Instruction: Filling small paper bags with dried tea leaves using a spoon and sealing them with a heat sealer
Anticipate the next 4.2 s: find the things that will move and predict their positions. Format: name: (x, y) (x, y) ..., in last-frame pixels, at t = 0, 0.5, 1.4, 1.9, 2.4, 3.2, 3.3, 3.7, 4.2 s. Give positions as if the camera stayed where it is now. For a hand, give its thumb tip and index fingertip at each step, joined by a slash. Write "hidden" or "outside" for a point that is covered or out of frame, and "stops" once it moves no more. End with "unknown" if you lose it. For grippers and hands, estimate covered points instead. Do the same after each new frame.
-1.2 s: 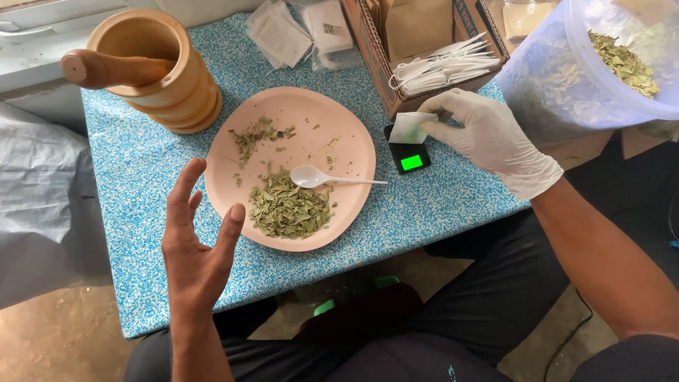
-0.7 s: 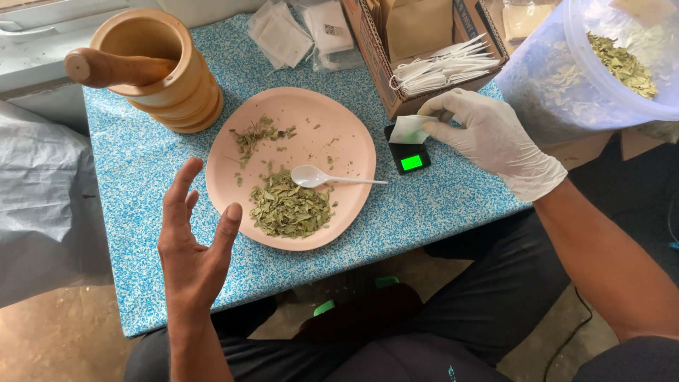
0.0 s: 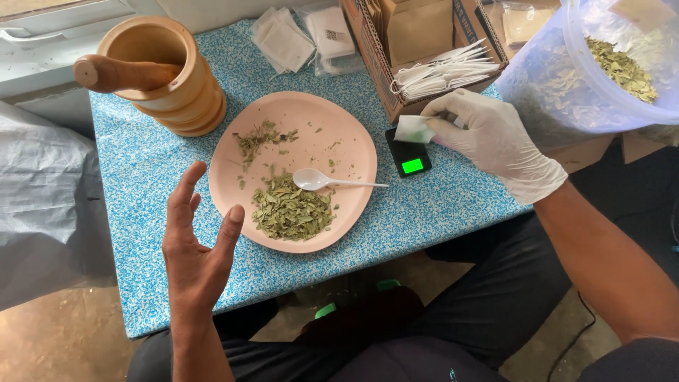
small white paper tea bag: (414, 129) (393, 144) (398, 145) (398, 145) (398, 145) (379, 155) (378, 155) (331, 149) (258, 209)
pink plate with dried tea leaves: (293, 172) (293, 172) (294, 171) (270, 179) stops
left hand: (240, 210)/(195, 168) (241, 210)/(196, 168) (226, 205)/(191, 176) (203, 210)/(175, 180) (181, 213)/(166, 189) (179, 208)/(168, 192) (169, 208)/(149, 186) (186, 214)/(174, 190) (255, 228)/(260, 216)
right hand: (428, 125)/(427, 116) (391, 159)/(398, 143) (479, 138)/(487, 111) (478, 128)/(483, 104) (442, 123)/(451, 107) (386, 173)/(366, 139) (385, 163)/(367, 139) (344, 148)/(327, 94) (263, 194)/(239, 157)

